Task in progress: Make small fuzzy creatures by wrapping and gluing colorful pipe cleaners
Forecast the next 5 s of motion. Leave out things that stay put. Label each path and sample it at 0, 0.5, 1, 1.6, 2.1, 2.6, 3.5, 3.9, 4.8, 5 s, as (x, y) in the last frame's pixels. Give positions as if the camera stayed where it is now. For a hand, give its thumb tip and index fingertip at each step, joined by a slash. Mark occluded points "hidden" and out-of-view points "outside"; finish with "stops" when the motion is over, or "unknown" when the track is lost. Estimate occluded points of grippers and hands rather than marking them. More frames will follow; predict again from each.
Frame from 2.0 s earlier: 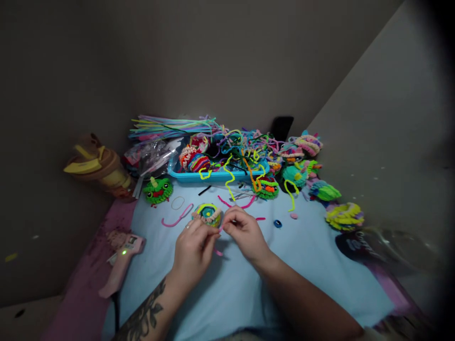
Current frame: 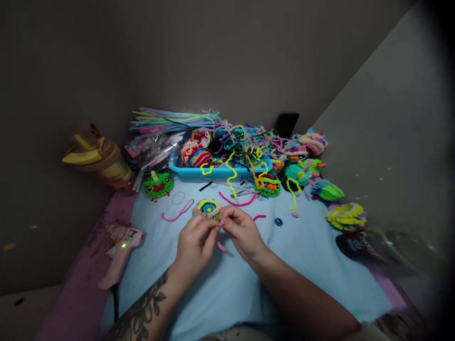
right hand: (223, 219)/(224, 222) (224, 222)/(216, 220) (226, 219)/(226, 224) (223, 220)/(219, 209) (226, 218)/(219, 221) (223, 220)/(226, 225) (228, 217)/(224, 222) (223, 222)/(227, 225) (223, 223)/(216, 220) (225, 220)/(219, 222)

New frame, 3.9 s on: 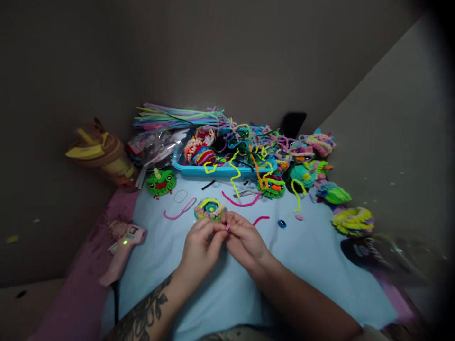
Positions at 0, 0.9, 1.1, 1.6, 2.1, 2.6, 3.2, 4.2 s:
coiled pink pipe cleaner: (227, 228) (220, 225) (220, 224) (227, 227) (212, 215) (201, 224) (200, 217) (214, 225)
left hand: (224, 230)/(227, 233) (217, 227)/(220, 228) (215, 227)/(218, 226) (223, 235)/(227, 233) (207, 223)/(205, 221) (198, 221)/(193, 227) (193, 214)/(192, 219) (214, 224)/(211, 231)
right hand: (226, 223)/(229, 225) (225, 223)/(218, 220) (228, 221)/(221, 223) (228, 220)/(230, 224) (238, 207)/(232, 204) (225, 216)/(222, 220) (215, 225)/(214, 229) (218, 225)/(217, 230)

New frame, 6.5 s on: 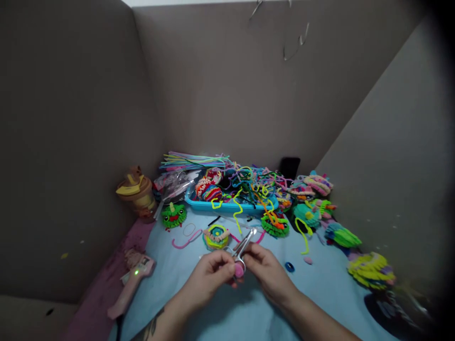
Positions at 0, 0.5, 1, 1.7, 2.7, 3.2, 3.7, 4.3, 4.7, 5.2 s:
coiled pink pipe cleaner: (238, 270) (257, 270) (233, 246) (242, 256) (234, 251) (240, 262) (237, 257) (220, 239) (222, 239) (243, 263)
small metal scissors: (242, 251) (263, 248) (248, 270) (246, 281) (245, 274) (247, 280) (246, 275) (248, 292) (248, 307) (242, 296)
left hand: (239, 266)/(237, 275) (256, 266)/(253, 274) (229, 247)/(224, 244) (236, 258)/(237, 260) (234, 248)/(230, 254) (242, 261)/(236, 265) (240, 257)/(234, 263) (223, 237)/(220, 243) (224, 237)/(221, 242) (245, 260)/(240, 265)
right hand: (243, 253)/(239, 254) (254, 264)/(247, 258) (249, 300)/(245, 302) (254, 313)/(242, 309) (244, 305)/(253, 312) (253, 309)/(241, 322) (263, 290)/(261, 326) (241, 317)/(235, 293) (249, 289)/(238, 287) (245, 275)/(240, 262)

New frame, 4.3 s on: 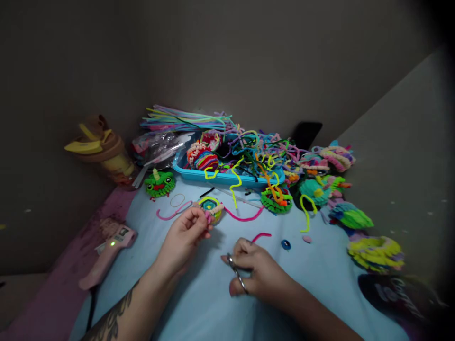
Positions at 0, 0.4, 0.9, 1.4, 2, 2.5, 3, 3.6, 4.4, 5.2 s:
coiled pink pipe cleaner: (208, 217) (210, 217) (234, 247) (240, 252) (239, 242) (236, 248) (237, 245) (240, 249) (237, 245) (236, 243)
small metal scissors: (237, 272) (234, 284) (229, 282) stops
left hand: (211, 215)/(208, 221) (212, 216)/(209, 220) (237, 245)/(230, 248) (239, 246)/(232, 249) (239, 246)/(240, 246) (241, 248)/(238, 255) (238, 246)/(237, 250) (234, 251)/(238, 251) (232, 243)/(236, 243) (231, 241)/(234, 242)
right hand: (226, 296)/(222, 270) (237, 266)/(226, 262) (235, 256)/(231, 241) (240, 251)/(245, 251) (238, 243)/(244, 241) (238, 247)/(240, 246) (237, 247)/(239, 248) (239, 246)/(242, 250) (237, 243)/(239, 244) (238, 240)/(239, 242)

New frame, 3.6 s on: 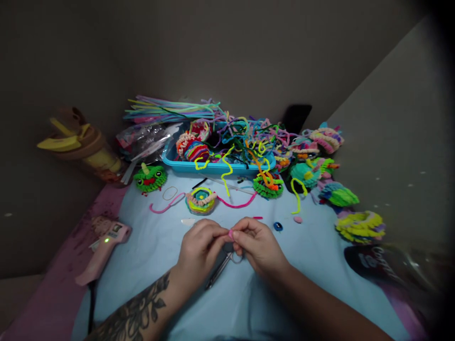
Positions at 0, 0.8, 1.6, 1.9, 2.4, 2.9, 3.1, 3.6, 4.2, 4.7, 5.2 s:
coiled pink pipe cleaner: (231, 234) (229, 231) (228, 229) (228, 232) (227, 231) (228, 231) (227, 230) (212, 214) (220, 244) stops
small metal scissors: (223, 265) (223, 265) (223, 265) (223, 265) (223, 265) (223, 265) (223, 265) (225, 275) (241, 212) stops
long light pink pipe cleaner: (168, 207) (168, 207) (168, 207) (168, 207) (168, 207) (168, 207) (168, 207) (168, 207) (168, 207) (170, 203) (167, 193)
left hand: (225, 236)/(229, 236) (224, 229)/(228, 229) (223, 228)/(227, 229) (224, 229)/(227, 235) (223, 227)/(225, 234) (224, 228)/(224, 236) (222, 228)/(223, 235) (209, 212)/(208, 219) (216, 238)/(219, 245) (170, 204)/(167, 199) (175, 198)/(174, 198)
right hand: (230, 232)/(234, 235) (228, 229)/(231, 230) (230, 226)/(231, 228) (231, 230)/(229, 230) (228, 230)/(229, 232) (228, 228)/(231, 234) (230, 226)/(230, 231) (226, 278)/(226, 271) (242, 222)/(240, 220) (235, 231)/(233, 233) (248, 220)/(242, 221)

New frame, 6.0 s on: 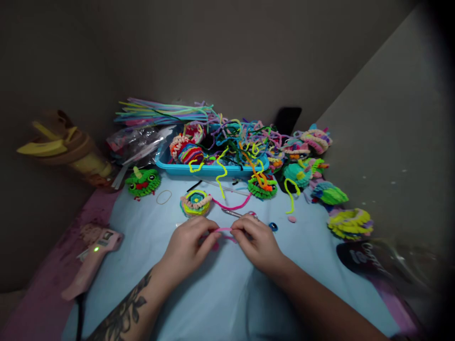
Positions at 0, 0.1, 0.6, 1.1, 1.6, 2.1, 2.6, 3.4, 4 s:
long light pink pipe cleaner: (223, 230) (224, 232) (223, 231) (223, 231) (223, 233) (228, 236) (223, 231) (229, 240) (223, 234)
left hand: (218, 235)/(219, 235) (219, 236)/(221, 236) (219, 235)/(221, 238) (219, 236)/(221, 238) (218, 236)/(220, 234) (225, 242)/(228, 244) (217, 236)/(218, 236) (223, 242)/(227, 243) (215, 241)/(222, 240)
right hand: (234, 230)/(231, 235) (231, 232)/(228, 237) (231, 230)/(230, 235) (232, 228)/(227, 227) (231, 230)/(227, 232) (230, 228)/(233, 235) (231, 231)/(225, 227) (229, 232)/(235, 239) (228, 236)/(223, 237)

